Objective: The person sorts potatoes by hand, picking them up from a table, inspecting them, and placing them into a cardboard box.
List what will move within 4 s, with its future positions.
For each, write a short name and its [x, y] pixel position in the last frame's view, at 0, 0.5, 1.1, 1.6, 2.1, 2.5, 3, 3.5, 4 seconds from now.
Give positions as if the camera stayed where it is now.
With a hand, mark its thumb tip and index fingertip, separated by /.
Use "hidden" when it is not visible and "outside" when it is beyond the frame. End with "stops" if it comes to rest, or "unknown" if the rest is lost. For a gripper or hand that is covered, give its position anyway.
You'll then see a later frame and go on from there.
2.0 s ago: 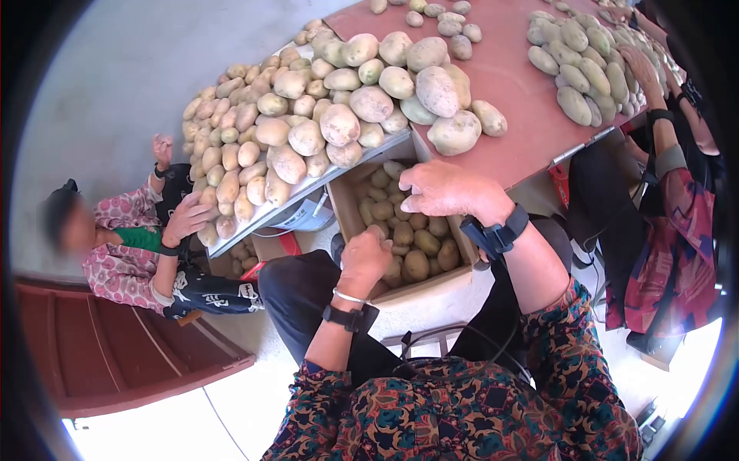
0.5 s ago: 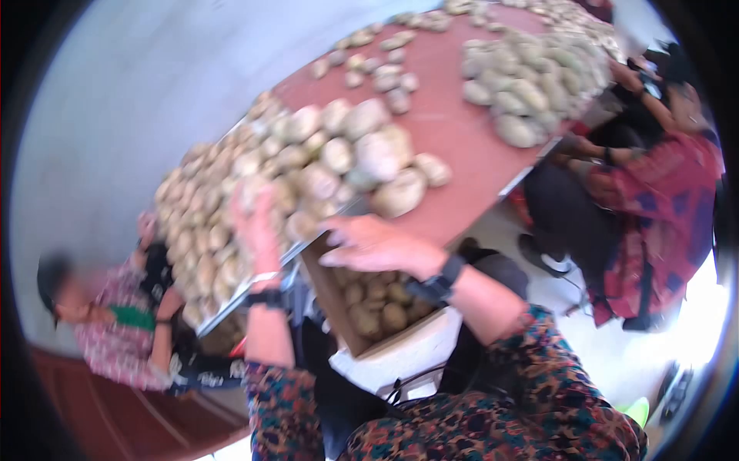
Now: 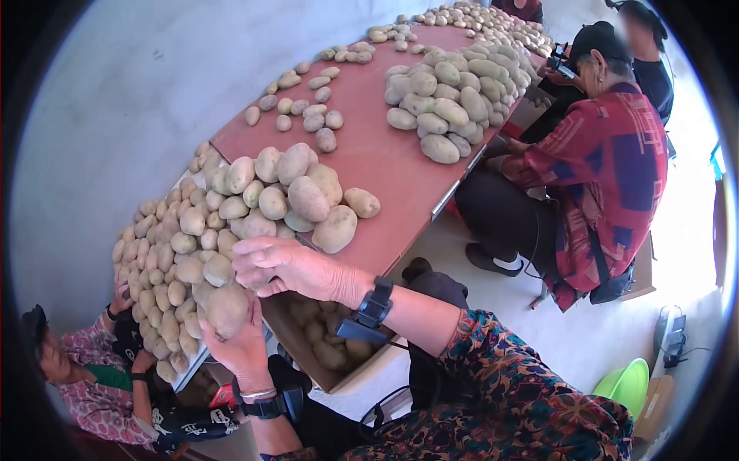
large round tan potato: [227, 309] [227, 310] [240, 300] [256, 304] [266, 301] [295, 307] [295, 306] [300, 307] [235, 292]
left hand: [199, 320]/[218, 290] [201, 319]/[225, 292] [214, 308]/[245, 281] [227, 308]/[258, 288] [238, 303]/[265, 285] [267, 298]/[291, 289] [271, 297]/[295, 289] [275, 298]/[297, 290] [220, 296]/[231, 278]
right hand: [257, 255]/[238, 252] [261, 269]/[249, 267] [264, 259]/[257, 260] [252, 260]/[233, 262] [257, 259]/[238, 259] [276, 267]/[260, 266] [269, 247]/[263, 251] [265, 248]/[259, 255] [266, 236]/[263, 242]

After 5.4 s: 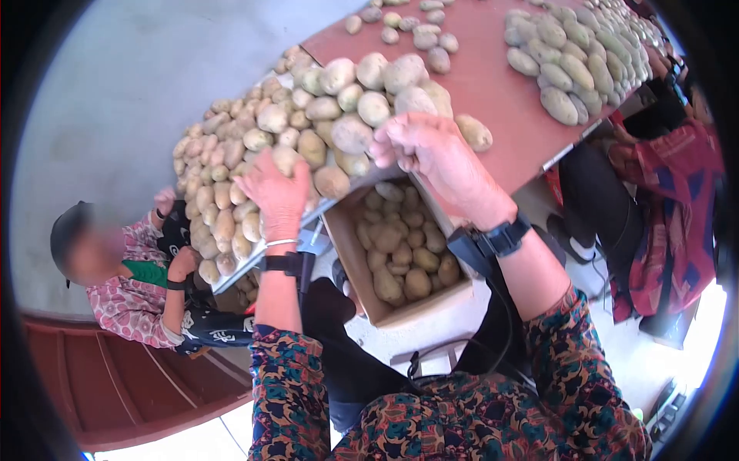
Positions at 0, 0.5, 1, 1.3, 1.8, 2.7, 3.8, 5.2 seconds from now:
pale oval potato: [284, 161] [393, 246] hidden hidden hidden hidden hidden hidden
oblong tan potato: [261, 168] [261, 168] [261, 168] [261, 168] [258, 168] [316, 258] [283, 228] [310, 246]
left hand: [302, 161]/[269, 147] [399, 248]/[372, 231] [379, 267]/[371, 256] [323, 242]/[312, 228] [271, 164]/[242, 164] [295, 250]/[317, 241] [287, 244]/[267, 220] [307, 247]/[319, 217]
right hand: [395, 127]/[380, 140] [397, 128]/[377, 140] [385, 134]/[372, 145] [384, 127]/[367, 142] [334, 163]/[327, 174] [307, 257]/[306, 237] [299, 240]/[286, 201] [311, 243]/[311, 218]

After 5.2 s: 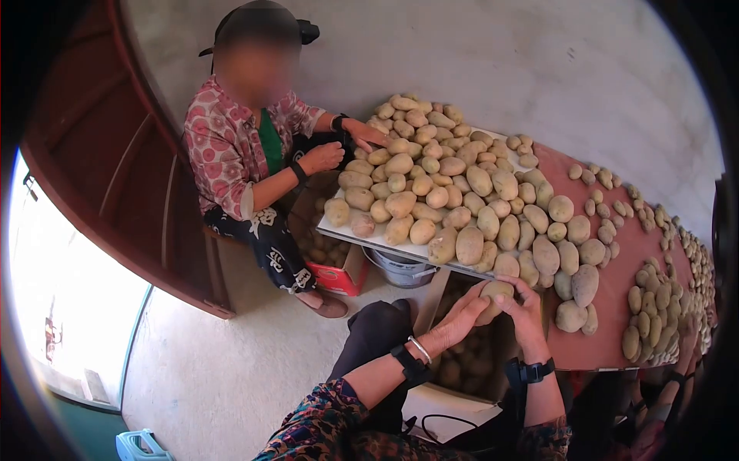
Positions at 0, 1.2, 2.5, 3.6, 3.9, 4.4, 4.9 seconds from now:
oblong tan potato: [494, 300] [508, 321] [475, 323] [434, 352] stops
large pinkish speckled potato: [584, 285] [584, 285] [584, 285] [584, 285] [584, 285] [585, 278] [577, 314]
left hand: [488, 297]/[493, 283] [518, 306]/[519, 292] [495, 313]/[489, 315] [498, 324]/[497, 311] [514, 330]/[513, 321] [525, 310]/[525, 297] [517, 293]/[515, 282]
right hand: [497, 299]/[499, 281] [537, 307]/[527, 300] [552, 299]/[540, 306] [601, 296]/[593, 291] [620, 309]/[615, 302] [568, 293]/[594, 269] [566, 324]/[585, 303]

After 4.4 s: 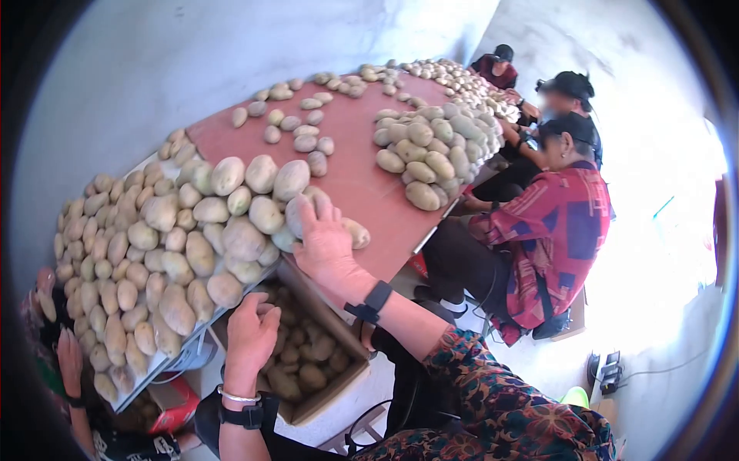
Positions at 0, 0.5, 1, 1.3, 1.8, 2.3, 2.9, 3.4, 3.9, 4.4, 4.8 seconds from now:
large pinkish speckled potato: [303, 216] [320, 269] [298, 335] [313, 360] [313, 360] hidden hidden hidden hidden hidden hidden
smooth pale oval potato: [266, 214] [266, 214] [266, 214] [266, 214] [266, 214] [277, 198] [321, 332] [306, 338] [305, 355] hidden hidden
left hand: [275, 311]/[265, 297] [252, 305]/[243, 294] [240, 313]/[231, 304] [238, 313]/[230, 303] [238, 313]/[228, 301] [245, 311]/[237, 302] [329, 354]/[326, 306] [316, 346]/[304, 322] [298, 360]/[313, 351] [288, 347]/[293, 331] [284, 345]/[288, 327]
right hand: [300, 246]/[303, 198] [318, 291]/[320, 245] [311, 348]/[295, 325] [309, 325]/[306, 308] [294, 242]/[289, 214] [281, 215]/[280, 185] [323, 328]/[321, 317] [325, 319]/[330, 312] [324, 330]/[326, 316] [323, 343]/[325, 326] [320, 344]/[319, 323]

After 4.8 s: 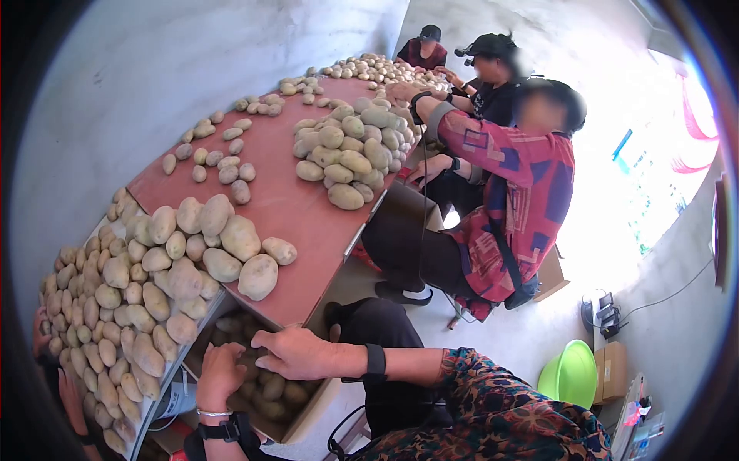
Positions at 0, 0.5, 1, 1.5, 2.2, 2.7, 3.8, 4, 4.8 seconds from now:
large pale blemished potato: [257, 277] [257, 277] [257, 277] [257, 277] [265, 302] [281, 383] hidden hidden hidden
large long greyish potato: [215, 214] [215, 214] [215, 214] [215, 214] [215, 214] [215, 214] [215, 214] [215, 214] [225, 248]
left hand: [243, 370]/[242, 352] [242, 373]/[242, 355] [238, 372]/[237, 350] [225, 373]/[231, 353] [212, 372]/[215, 354] [212, 375]/[208, 355] [226, 370]/[222, 352] [225, 369]/[219, 350] [216, 368]/[212, 349]
right hand: [263, 363]/[259, 343] [263, 364]/[255, 338] [255, 357]/[246, 326] [277, 305]/[265, 286] [275, 315]/[264, 286] [289, 374]/[276, 366] [266, 276]/[266, 249] [225, 243]/[231, 209] [234, 228]/[222, 237]

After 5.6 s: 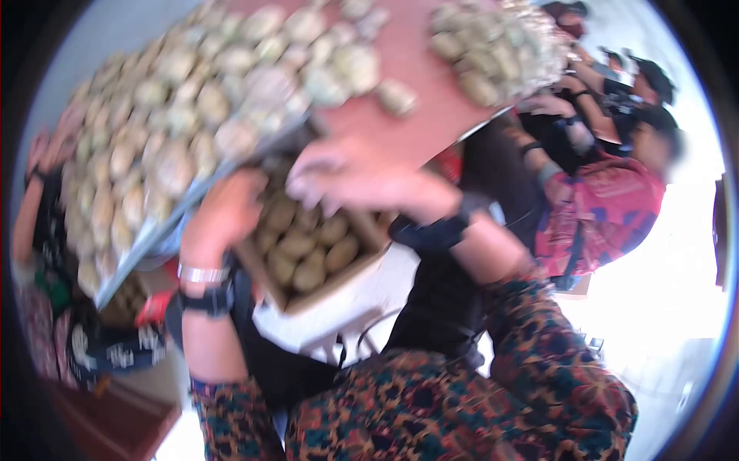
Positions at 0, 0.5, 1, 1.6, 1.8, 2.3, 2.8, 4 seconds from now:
left hand: [250, 207]/[259, 188] [284, 220]/[279, 208] [288, 213]/[284, 210] [284, 213]/[281, 209] [286, 212]/[286, 207] [263, 216]/[264, 190] [250, 227]/[249, 202] [288, 216]/[306, 170]
right hand: [299, 184]/[298, 189] [292, 225]/[292, 221] [291, 200]/[297, 200] [291, 203]/[293, 202] [293, 200]/[296, 199] [296, 257]/[296, 239] [277, 254]/[279, 236] [281, 258]/[277, 227]

